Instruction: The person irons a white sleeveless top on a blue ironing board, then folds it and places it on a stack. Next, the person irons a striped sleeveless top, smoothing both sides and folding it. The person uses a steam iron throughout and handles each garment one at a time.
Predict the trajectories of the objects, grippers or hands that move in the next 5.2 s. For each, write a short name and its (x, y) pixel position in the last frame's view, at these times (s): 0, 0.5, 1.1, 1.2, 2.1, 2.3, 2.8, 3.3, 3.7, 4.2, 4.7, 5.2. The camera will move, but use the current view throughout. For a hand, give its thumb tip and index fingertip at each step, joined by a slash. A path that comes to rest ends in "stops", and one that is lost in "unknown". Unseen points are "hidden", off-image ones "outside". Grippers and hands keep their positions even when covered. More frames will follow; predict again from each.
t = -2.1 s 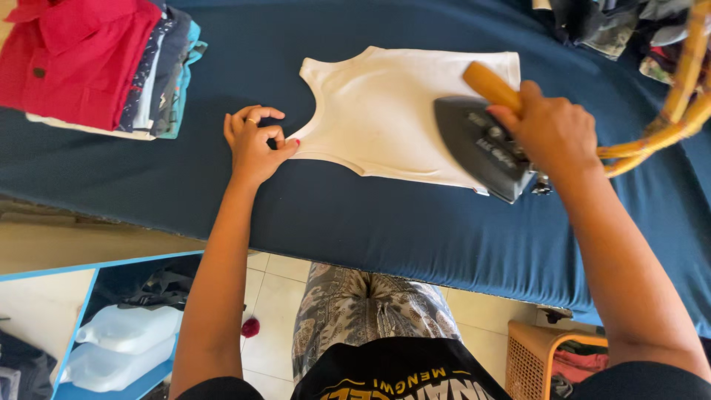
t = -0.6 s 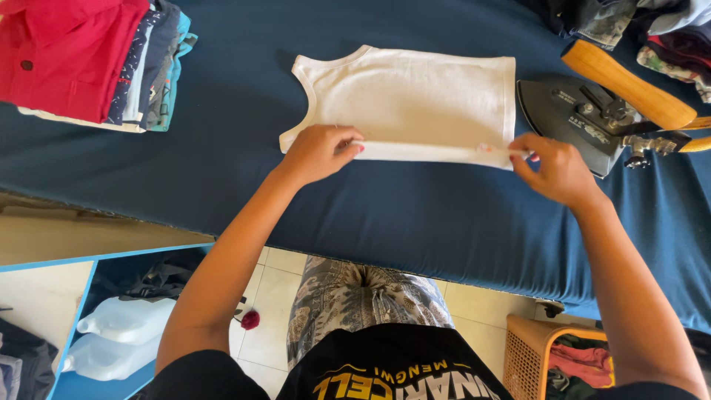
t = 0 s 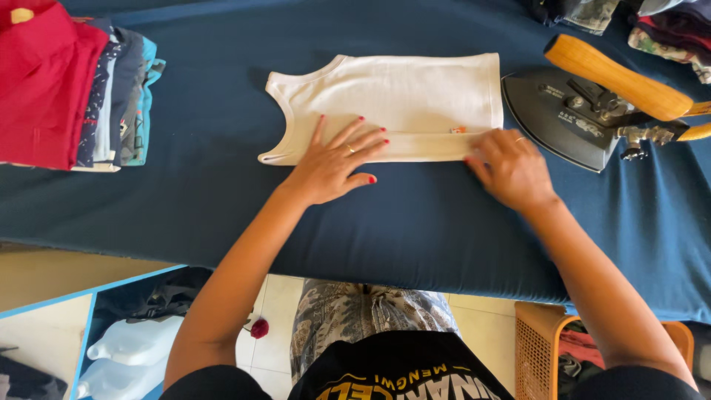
white sleeveless top: (391, 108) (389, 110) (383, 131) (390, 133) (317, 139) (294, 131) (276, 139) (318, 127) (404, 136) (332, 161) stops
steam iron with wooden handle: (572, 113) (572, 113) (572, 113) (572, 113) (572, 113) (572, 113) (572, 113) (572, 113) (572, 113) (541, 123) (450, 117) (415, 116)
left hand: (375, 182)/(385, 144) (356, 67)/(361, 44) (363, 130)/(365, 124) (390, 125)/(393, 95) (286, 110)/(289, 89) (264, 107)/(267, 86) (343, 110)/(344, 93) (381, 73)/(367, 65) (443, 73)/(429, 68) (392, 124)/(390, 96) (359, 150)/(352, 88) (347, 145)/(335, 82)
right hand: (470, 160)/(476, 151) (488, 64)/(480, 54) (495, 134)/(498, 133) (501, 124)/(510, 127) (423, 75)/(443, 62) (321, 87)/(340, 62) (377, 136)/(408, 111) (366, 140)/(386, 121) (434, 138)/(452, 116) (558, 99)/(593, 92) (466, 91)/(499, 92) (419, 84)/(455, 90)

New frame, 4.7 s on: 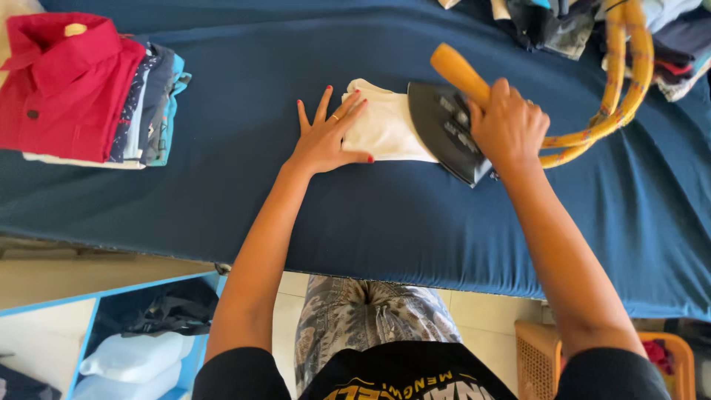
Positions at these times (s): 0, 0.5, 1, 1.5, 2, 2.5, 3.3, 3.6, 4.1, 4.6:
steam iron with wooden handle: (453, 126) (422, 123) (393, 120) (380, 110) (403, 125) (462, 126) (437, 144) (404, 119) (372, 107) (403, 133)
left hand: (369, 159)/(362, 103) (358, 155)/(348, 98) (343, 142)/(336, 87) (303, 100)/(289, 68) (356, 132)/(337, 83) (349, 138)/(353, 105) (333, 137)/(348, 105) (331, 135)/(339, 97) (325, 113)/(303, 81) (362, 133)/(350, 92)
right hand: (466, 103)/(496, 103) (424, 96)/(457, 101) (392, 91)/(426, 95) (368, 75)/(402, 73) (399, 95)/(436, 94) (473, 93)/(508, 99) (448, 120)/(478, 108) (412, 86)/(448, 91) (372, 65)/(410, 68) (409, 105)/(450, 102)

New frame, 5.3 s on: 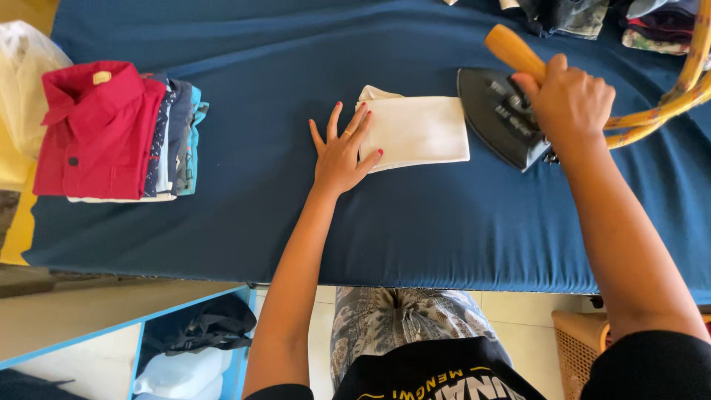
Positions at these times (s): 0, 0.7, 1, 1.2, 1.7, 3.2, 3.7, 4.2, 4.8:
white sleeveless top: (413, 130) (403, 126) (427, 76) outside (405, 125) (401, 117) stops
steam iron with wooden handle: (507, 111) (547, 96) (547, 96) (547, 96) (547, 96) (531, 88) (508, 93) (462, 140) (433, 151)
left hand: (380, 154)/(368, 115) (446, 116)/(452, 85) (418, 29)/(426, 8) outside (389, 179)/(392, 169) (382, 61)/(349, 59) (382, 69)/(347, 43) (392, 166)/(373, 177) (392, 173)/(376, 180)
right hand: (518, 81)/(557, 84) (449, 150)/(461, 131) (484, 61)/(488, 53) (480, 4)/outside (452, 167)/(446, 160) (520, 77)/(563, 56) (539, 71)/(552, 67) (466, 111)/(495, 103) (436, 112)/(471, 116)

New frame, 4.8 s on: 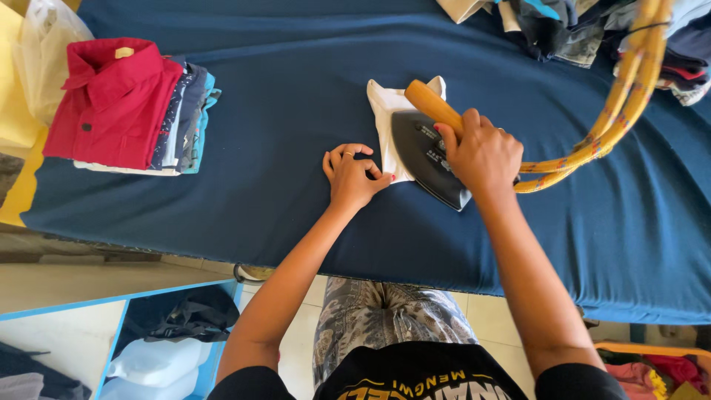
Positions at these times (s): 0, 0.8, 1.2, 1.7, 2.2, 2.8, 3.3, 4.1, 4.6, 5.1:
steam iron with wooden handle: (435, 152) (423, 164) (414, 142) (437, 167) (427, 153) (443, 181) (459, 152) (442, 158) (411, 139) (425, 178)
left hand: (392, 179)/(376, 185) (380, 100)/(371, 111) (373, 100)/(368, 109) (384, 110)/(368, 129) (374, 119)/(368, 122) (375, 118)/(366, 122) (410, 151)/(392, 106) (399, 188)/(369, 122) (398, 191)/(357, 118) (382, 162)/(350, 107)
right hand: (440, 123)/(471, 130) (428, 147)/(455, 139) (416, 118)/(444, 117) (444, 149)/(479, 155) (433, 134)/(466, 134) (445, 169)/(473, 160) (468, 128)/(500, 129) (449, 134)/(485, 132) (417, 113)/(451, 112) (426, 168)/(449, 148)

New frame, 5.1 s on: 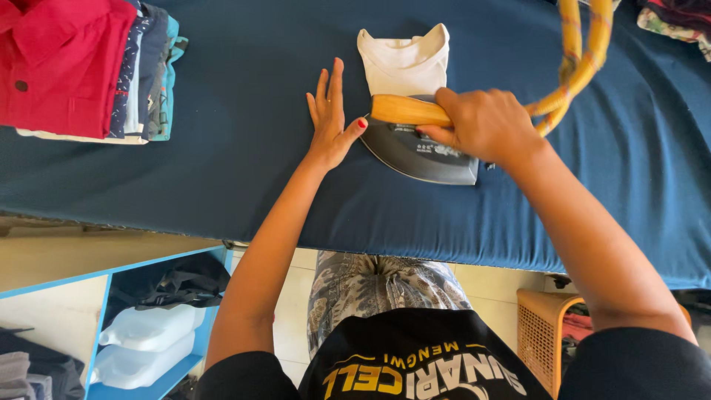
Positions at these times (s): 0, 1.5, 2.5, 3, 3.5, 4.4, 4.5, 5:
white sleeveless top: (405, 80) (405, 80) (463, 17) (412, 79) stops
steam iron with wooden handle: (424, 144) (522, 122) (571, 113) (571, 113) (528, 114) (440, 108) (424, 99) (418, 111)
left hand: (375, 124)/(338, 60) (382, 144)/(377, 97) outside (368, 46)/(353, 12) (425, 109)/(422, 62) (360, 63)/(359, 44) (354, 61)/(355, 45) (354, 59)/(355, 37)
right hand: (423, 131)/(449, 108) (531, 93)/(575, 95) (481, 78)/(488, 79) (470, 112)/(477, 98) (540, 78)/(569, 86) (435, 75)/(458, 69) (423, 63)/(459, 66) (409, 80)/(445, 76)

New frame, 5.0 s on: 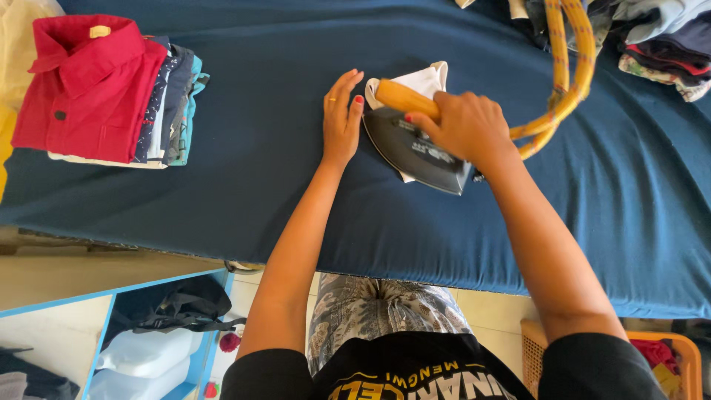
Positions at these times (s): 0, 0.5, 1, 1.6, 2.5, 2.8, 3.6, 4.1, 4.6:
white sleeveless top: (413, 100) (413, 100) (413, 100) (413, 100) (413, 100) (413, 100) (413, 100) (417, 118) (448, 103)
steam iron with wooden handle: (420, 144) (450, 133) (460, 154) (443, 116) (441, 165) (471, 147) (527, 109) stops
left hand: (361, 97)/(362, 77) (386, 115)/(388, 101) (386, 120)/(385, 99) (383, 117)/(377, 91) (374, 114)/(382, 92) (392, 128)/(383, 102) (406, 133)/(414, 122) (445, 98)/(432, 78) (401, 74)/(398, 63)
right hand: (411, 116)/(444, 113) (462, 96)/(498, 105) (457, 126)/(484, 117) (446, 76)/(479, 76) (438, 148)/(465, 131) (477, 112)/(515, 116) (454, 157)/(480, 139) (457, 148)/(468, 147) (434, 163)/(436, 156)

